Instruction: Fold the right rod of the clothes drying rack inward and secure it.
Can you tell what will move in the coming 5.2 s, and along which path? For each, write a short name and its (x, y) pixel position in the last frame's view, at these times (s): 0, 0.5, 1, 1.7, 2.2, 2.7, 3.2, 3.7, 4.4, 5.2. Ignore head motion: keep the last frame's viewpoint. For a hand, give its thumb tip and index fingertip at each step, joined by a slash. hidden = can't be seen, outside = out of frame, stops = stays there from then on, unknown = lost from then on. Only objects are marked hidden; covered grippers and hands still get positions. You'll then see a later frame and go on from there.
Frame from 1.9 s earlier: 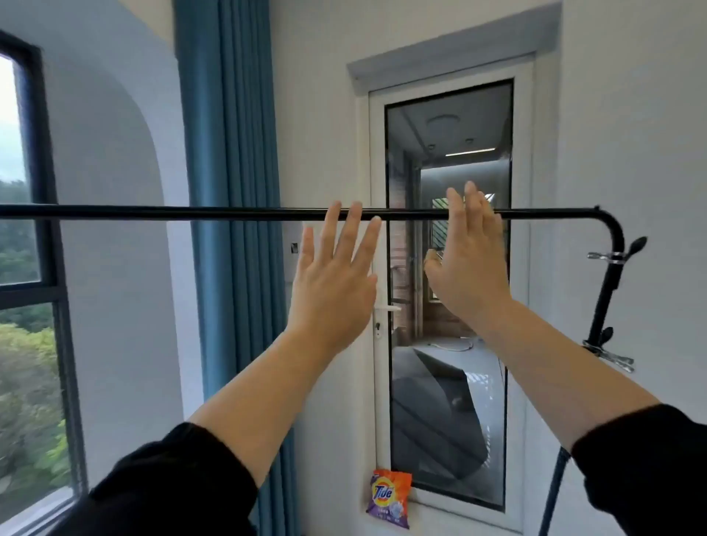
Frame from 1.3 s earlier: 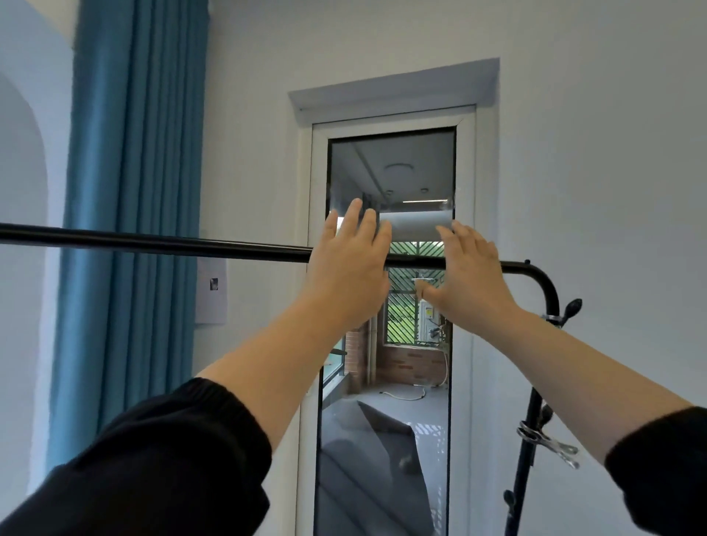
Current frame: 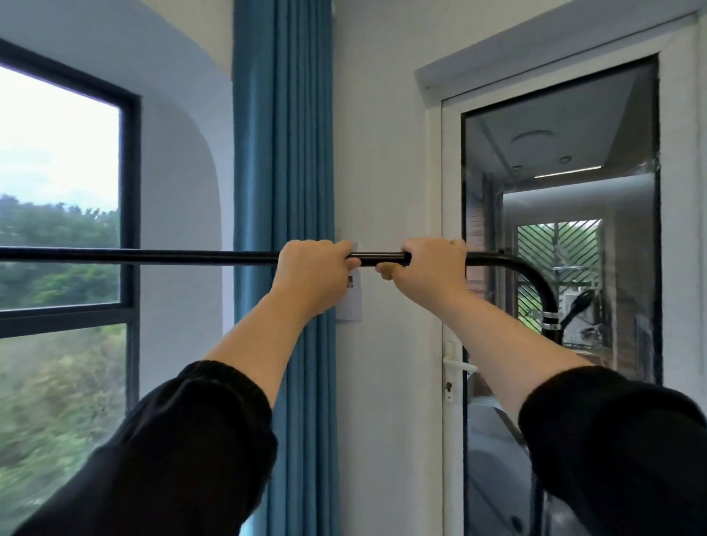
black metal clothes drying rack: (373, 259) (448, 261) (594, 392) (543, 478) (476, 489) (365, 479) (302, 471) (232, 468) (230, 461) (261, 471)
left hand: (353, 249)/(339, 255) (391, 286)/(396, 242) (528, 498)/(522, 463) (527, 501)/(537, 513) (466, 501)/(472, 505) (366, 494)/(372, 502) (307, 491)/(314, 496) (237, 491)/(246, 496) (232, 515)/(231, 497) (265, 522)/(267, 530)
right hand: (376, 257)/(404, 269) (462, 294)/(487, 246) (551, 422)/(560, 439) (512, 425)/(506, 421) (455, 427)/(450, 423) (356, 422)/(358, 428) (293, 422)/(302, 414) (222, 422)/(233, 418) (229, 414)/(244, 393) (260, 475)/(261, 455)

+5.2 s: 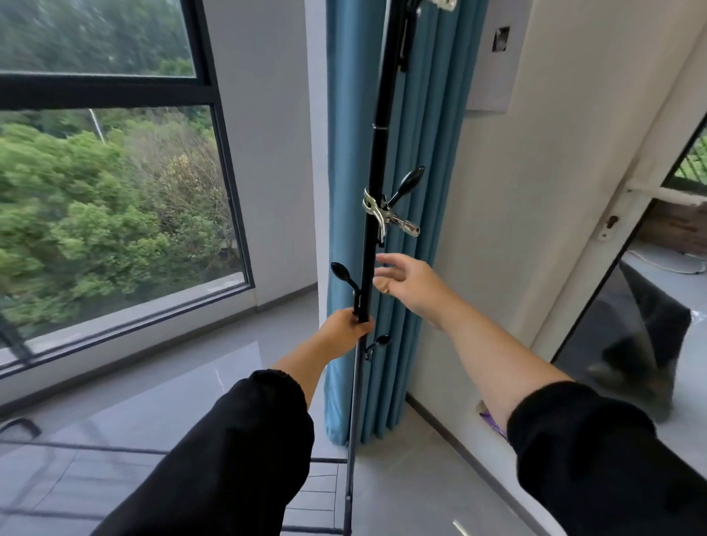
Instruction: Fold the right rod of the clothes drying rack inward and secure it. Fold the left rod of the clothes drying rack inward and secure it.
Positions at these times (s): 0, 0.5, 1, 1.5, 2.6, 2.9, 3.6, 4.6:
black metal clothes drying rack: (367, 276) (333, 296) (292, 268) (308, 210) (272, 93) (272, 59) (224, 56) (262, 63)
left hand: (371, 324)/(372, 331) (339, 328)/(341, 328) (298, 297)/(301, 297) (295, 244)/(295, 248) outside outside outside outside
right hand: (371, 282)/(371, 260) (323, 268)/(324, 268) (282, 242)/(282, 240) (304, 224)/(308, 221) outside outside outside outside

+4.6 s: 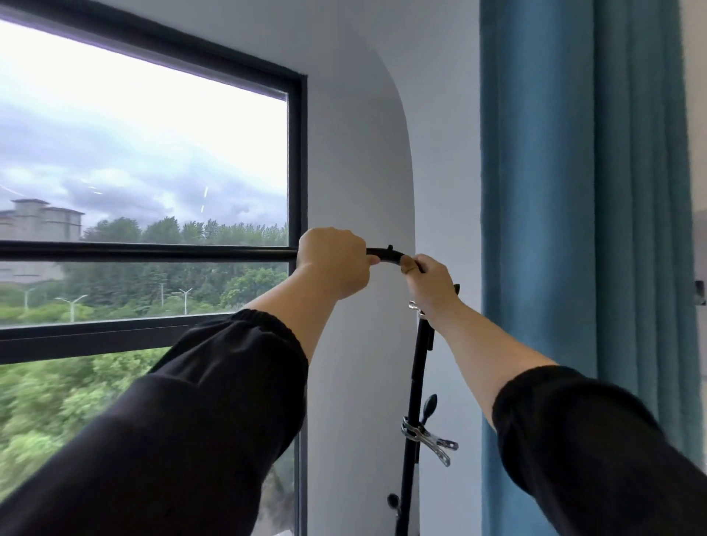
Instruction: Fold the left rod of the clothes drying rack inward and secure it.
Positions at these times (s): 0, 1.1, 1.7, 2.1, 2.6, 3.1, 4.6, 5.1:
black metal clothes drying rack: (420, 359) (398, 451) (408, 501) (386, 496) (368, 468) (357, 409) (377, 388) (370, 376)
left hand: (374, 249)/(342, 262) (346, 492)/(352, 452) outside outside (371, 507)/(368, 508) (355, 469)/(351, 473) (378, 411)/(379, 411) (365, 401)/(366, 405)
right hand: (404, 254)/(405, 274) (410, 456)/(445, 432) (403, 488)/(399, 492) (384, 468)/(382, 470) (364, 443)/(364, 444) (352, 415)/(351, 417) (379, 374)/(377, 374) (375, 374)/(370, 374)

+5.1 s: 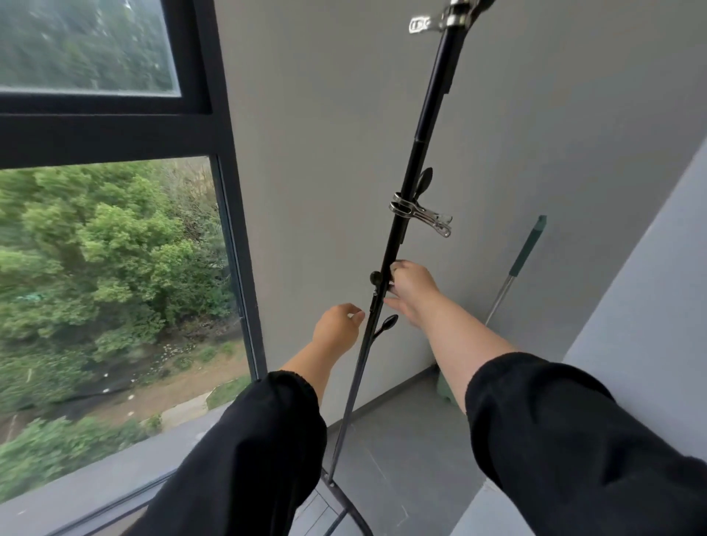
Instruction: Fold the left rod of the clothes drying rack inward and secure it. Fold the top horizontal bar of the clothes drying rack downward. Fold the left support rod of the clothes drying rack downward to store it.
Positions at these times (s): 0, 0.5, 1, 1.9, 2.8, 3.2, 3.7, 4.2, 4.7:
black metal clothes drying rack: (382, 282) (400, 297) (384, 255) hidden hidden hidden hidden hidden hidden
left hand: (360, 312)/(361, 315) (318, 275)/(337, 266) unknown
right hand: (389, 268)/(377, 270) (402, 231)/(387, 251) unknown

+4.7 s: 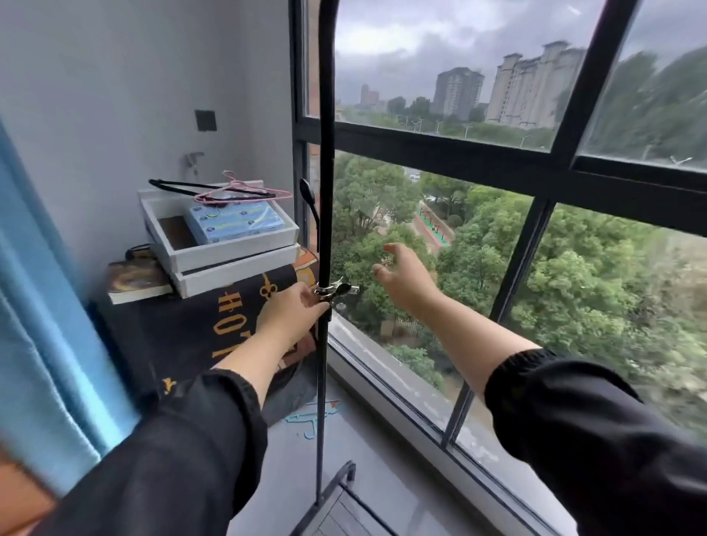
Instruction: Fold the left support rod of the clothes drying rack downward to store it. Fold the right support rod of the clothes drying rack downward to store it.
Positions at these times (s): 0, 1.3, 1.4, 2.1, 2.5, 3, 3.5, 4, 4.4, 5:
black metal clothes drying rack: (325, 276) (370, 270) (375, 266) (383, 244) (380, 241) (342, 218) (305, 202) (292, 195) (297, 195) (300, 207)
left hand: (328, 301)/(313, 299) (375, 292)/(368, 293) (380, 287)/(374, 289) (386, 274)/(371, 261) (377, 286)/(377, 278) (344, 265)/(340, 260) (314, 249)/(310, 242) (302, 239)/(301, 233) (306, 235)/(302, 231) (377, 237)/(377, 233)
right hand: (372, 268)/(384, 246) (371, 249)/(368, 247) (376, 246)/(374, 244) (384, 232)/(384, 228) (379, 226)/(378, 224) (341, 210)/(341, 209) (310, 198)/(310, 197) (296, 191)/(297, 190) (300, 191)/(299, 189) (403, 214)/(408, 214)

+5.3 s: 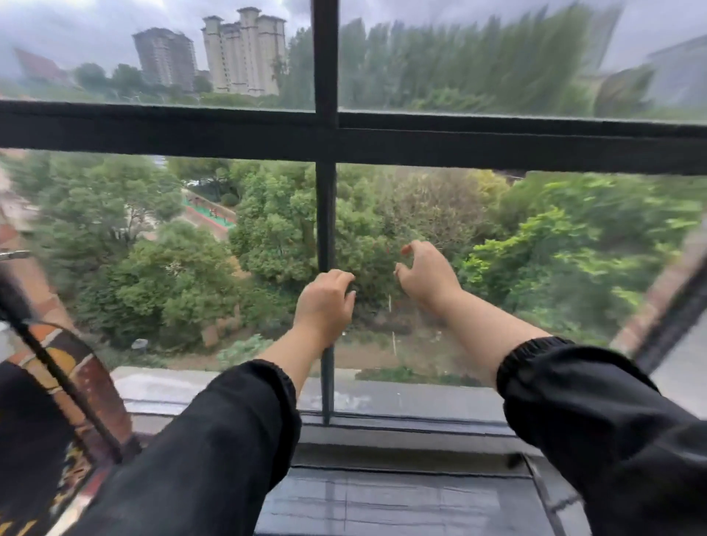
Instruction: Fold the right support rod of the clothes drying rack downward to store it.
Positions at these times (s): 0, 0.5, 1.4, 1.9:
black metal clothes drying rack: (398, 497) (398, 497) outside (660, 303)
left hand: (351, 290)/(349, 274) (665, 355)/(668, 334) outside (706, 320)/(697, 322)
right hand: (399, 262)/(405, 251) outside outside outside

